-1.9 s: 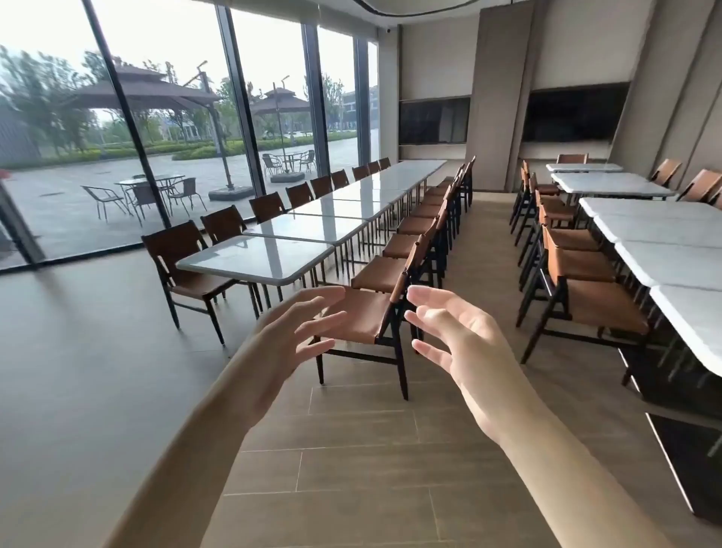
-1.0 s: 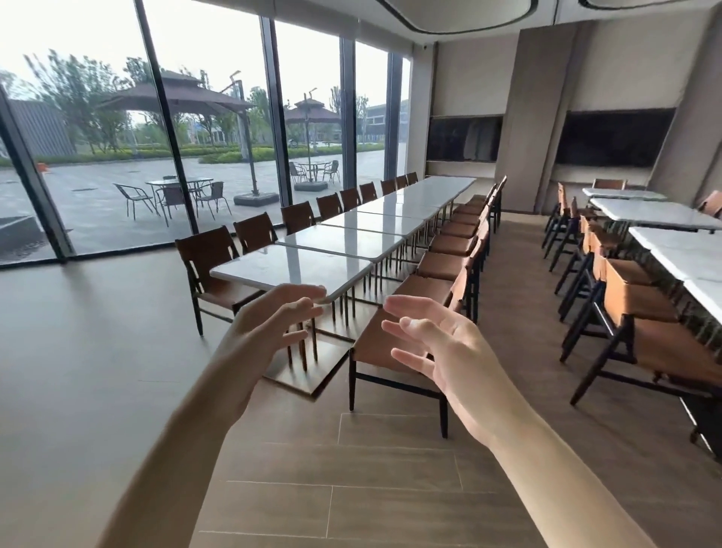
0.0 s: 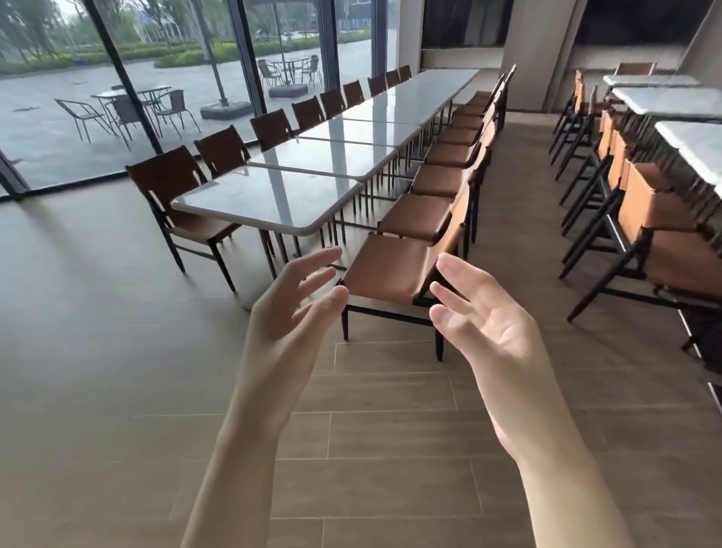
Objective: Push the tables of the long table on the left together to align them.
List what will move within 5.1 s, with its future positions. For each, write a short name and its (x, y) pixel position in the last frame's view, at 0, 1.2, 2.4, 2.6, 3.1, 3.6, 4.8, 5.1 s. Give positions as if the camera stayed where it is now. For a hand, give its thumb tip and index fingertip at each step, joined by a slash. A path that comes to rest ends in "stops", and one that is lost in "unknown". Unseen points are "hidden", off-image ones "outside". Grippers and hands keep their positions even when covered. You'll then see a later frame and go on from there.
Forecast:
left hand: (343, 293)/(348, 254) (463, 154)/(470, 152) (466, 104)/(471, 102) (489, 96)/(493, 95) (489, 97)/(491, 96) (444, 97)/(445, 97) (343, 203)/(323, 196) (340, 204)/(318, 201)
right hand: (438, 315)/(437, 254) (522, 148)/(507, 136) (497, 100)/(486, 97) (513, 95)/(507, 91) (507, 99)/(502, 95) (460, 98)/(455, 94) (341, 190)/(329, 182) (340, 197)/(320, 195)

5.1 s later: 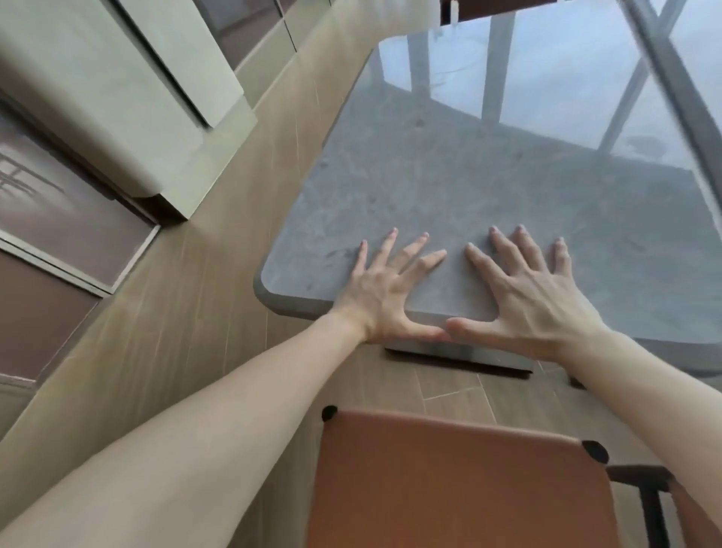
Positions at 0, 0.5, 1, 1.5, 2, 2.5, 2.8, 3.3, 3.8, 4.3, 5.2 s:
grey marble-top table: (502, 153) (496, 147) (473, 131) (478, 127) (476, 120) (465, 124) (454, 130) (454, 143) (445, 158) (442, 161) (442, 169)
left hand: (446, 330)/(439, 249) (445, 341)/(432, 260) (445, 348)/(438, 258) (449, 331)/(447, 249) (448, 307)/(446, 230) (446, 305)/(445, 225) (442, 316)/(442, 228) (435, 317)/(439, 231) (433, 316)/(433, 238) (436, 313)/(436, 231) (432, 317)/(436, 239)
right hand: (445, 321)/(468, 241) (440, 318)/(466, 260) (445, 312)/(465, 259) (453, 291)/(474, 242) (448, 268)/(473, 235) (444, 274)/(469, 230) (437, 289)/(466, 228) (429, 312)/(463, 231) (430, 291)/(461, 232) (533, 254)/(534, 241) (706, 247)/outside

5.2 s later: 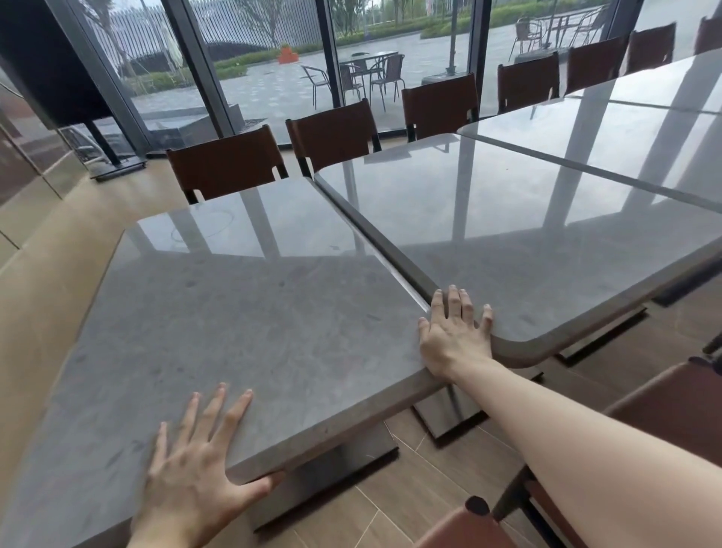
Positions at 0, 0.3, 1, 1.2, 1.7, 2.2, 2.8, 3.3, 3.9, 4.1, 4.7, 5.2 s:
grey marble-top table: (237, 322) (236, 320) (230, 311) (232, 317) (234, 315) (252, 304) (252, 304) (252, 304) (252, 304) (252, 304) (252, 304) (253, 284)
left hand: (278, 487)/(250, 398) (279, 479)/(251, 394) (275, 482)/(249, 393) (275, 492)/(247, 401) (276, 501)/(248, 406) (168, 434)/(216, 390) (120, 450)/(141, 453) (124, 465)/(169, 407) (93, 421)/(125, 411) (132, 339)/(166, 326) (118, 279)/(169, 269) (144, 285)/(172, 270)
right hand: (426, 315)/(443, 289) (426, 314)/(442, 287) (423, 318)/(442, 288) (418, 321)/(441, 290) (419, 321)/(439, 290) (229, 388)/(241, 364) (195, 418)/(245, 371) (192, 414)/(239, 362) (158, 379)/(247, 365) (180, 352)/(252, 365) (124, 380)/(161, 391) (83, 343)/(133, 355)

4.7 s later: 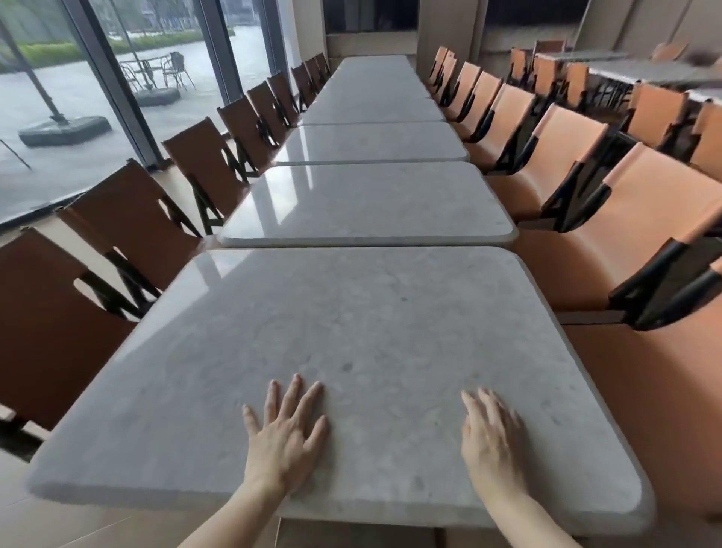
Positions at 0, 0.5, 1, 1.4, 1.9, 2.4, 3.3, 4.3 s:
grey marble-top table: (350, 356) (340, 345) (335, 348) (334, 352) (335, 353) (325, 359) (334, 354) (353, 375)
left hand: (322, 418)/(316, 378) (322, 411)/(316, 377) (320, 411)/(315, 378) (322, 410)/(313, 372) (321, 410)/(311, 373) (321, 410)/(311, 374) (324, 409)/(314, 373) (258, 518)/(270, 424)
right hand: (467, 430)/(465, 421) (424, 454)/(433, 426) (408, 471)/(435, 419) (404, 481)/(430, 410) (406, 488)/(426, 417) (405, 483)/(424, 415) (410, 479)/(429, 414) (410, 476)/(431, 412)

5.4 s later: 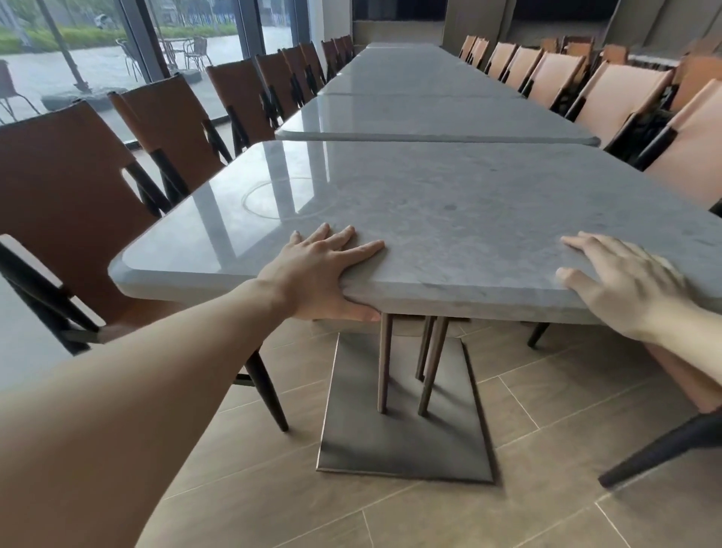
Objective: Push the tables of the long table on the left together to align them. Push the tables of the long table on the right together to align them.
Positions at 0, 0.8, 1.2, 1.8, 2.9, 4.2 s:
grey marble-top table: (434, 209) (440, 207) (423, 270) stops
left hand: (380, 313)/(382, 236) (385, 315)/(381, 235) (408, 266)/(381, 227) unknown
right hand: (567, 265)/(566, 237) (568, 264)/(565, 240) (565, 203)/(573, 193) unknown

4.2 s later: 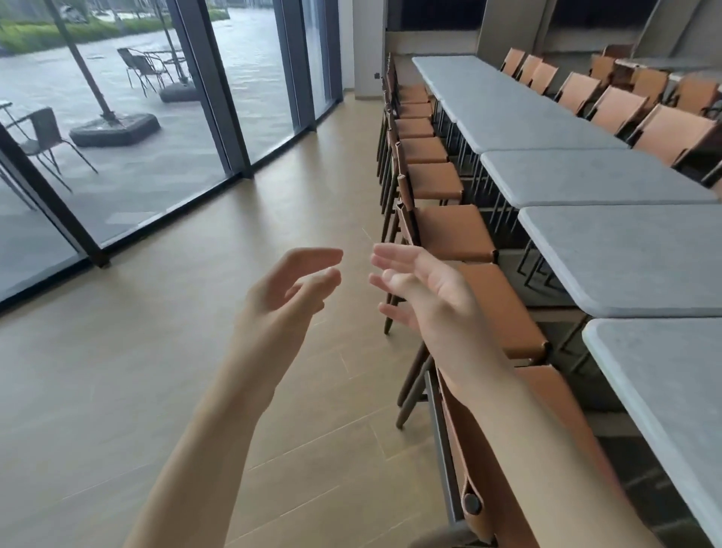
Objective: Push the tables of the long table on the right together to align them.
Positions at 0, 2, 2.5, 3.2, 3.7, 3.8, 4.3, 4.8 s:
grey marble-top table: (632, 254) (632, 254) (638, 258) (636, 248) (624, 238) (621, 237) (619, 228) (615, 220)
left hand: (342, 273)/(350, 256) (536, 242)/(540, 247) (577, 249)/(595, 248) (576, 249)/(596, 248) (576, 252)/(595, 248) (576, 250)/(595, 247) (564, 247)/(582, 243) (519, 241)/(513, 251)
right hand: (387, 271)/(372, 246) (538, 237)/(540, 237) (598, 269)/(622, 278) (595, 270)/(618, 280) (596, 272)/(616, 277) (596, 271)/(617, 277) (596, 270)/(620, 277) (547, 267)/(550, 261)

